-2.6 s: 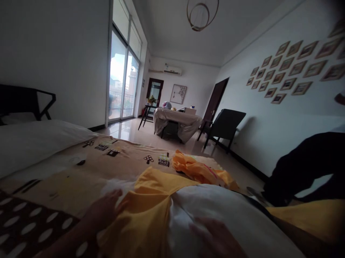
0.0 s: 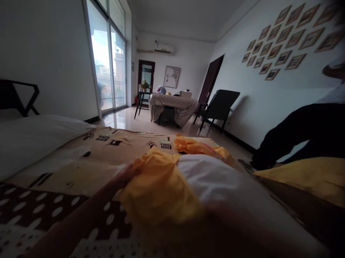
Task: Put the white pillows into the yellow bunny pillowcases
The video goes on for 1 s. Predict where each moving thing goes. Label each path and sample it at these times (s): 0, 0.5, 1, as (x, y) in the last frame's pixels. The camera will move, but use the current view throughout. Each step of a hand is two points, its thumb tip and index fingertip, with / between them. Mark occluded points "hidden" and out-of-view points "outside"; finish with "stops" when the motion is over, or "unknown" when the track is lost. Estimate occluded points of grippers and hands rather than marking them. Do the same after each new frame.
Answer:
white pillow: hidden (227, 197) (211, 190)
yellow bunny pillowcase: (156, 190) (149, 190) (141, 190)

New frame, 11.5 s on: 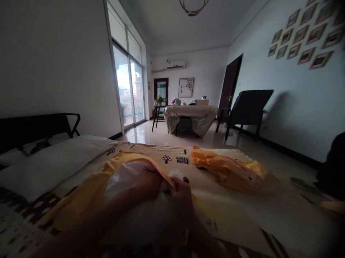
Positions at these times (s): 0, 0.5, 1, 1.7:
white pillow: (135, 197) (141, 184) (143, 184) (163, 188)
yellow bunny pillowcase: (89, 193) (94, 195) (108, 194) (112, 198)
left hand: (159, 188)/(163, 183) (163, 165)/(165, 161) (177, 189)/(180, 189) (142, 222)/(148, 216)
right hand: (167, 185)/(162, 185) (173, 188)/(173, 194) (177, 181)/(179, 190) (191, 210)/(187, 212)

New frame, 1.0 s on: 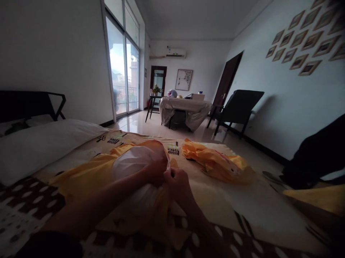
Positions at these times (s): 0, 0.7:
white pillow: (135, 171) (154, 175)
left hand: (168, 176)/(170, 175) (132, 204)/(138, 199)
right hand: (168, 168)/(169, 177) (179, 194)/(175, 196)

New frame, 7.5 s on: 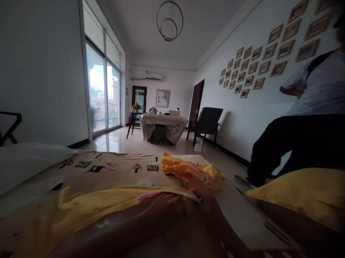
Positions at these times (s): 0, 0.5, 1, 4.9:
white pillow: hidden hidden (126, 232) (129, 212)
yellow bunny pillowcase: (100, 209) (103, 209) (102, 207) (108, 228)
right hand: (189, 198)/(188, 203) (192, 206)/(190, 203) (193, 206)/(189, 199) outside

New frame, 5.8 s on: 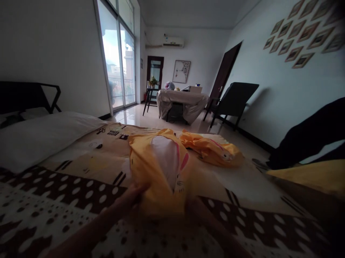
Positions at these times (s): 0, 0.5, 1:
white pillow: (166, 158) (158, 163) (164, 166)
yellow bunny pillowcase: (154, 179) (152, 191) (153, 195)
left hand: (147, 182)/(153, 187) (126, 191)/(121, 201) (127, 186)/(128, 188)
right hand: (186, 196)/(179, 200) (200, 200)/(197, 207) (200, 199)/(199, 205)

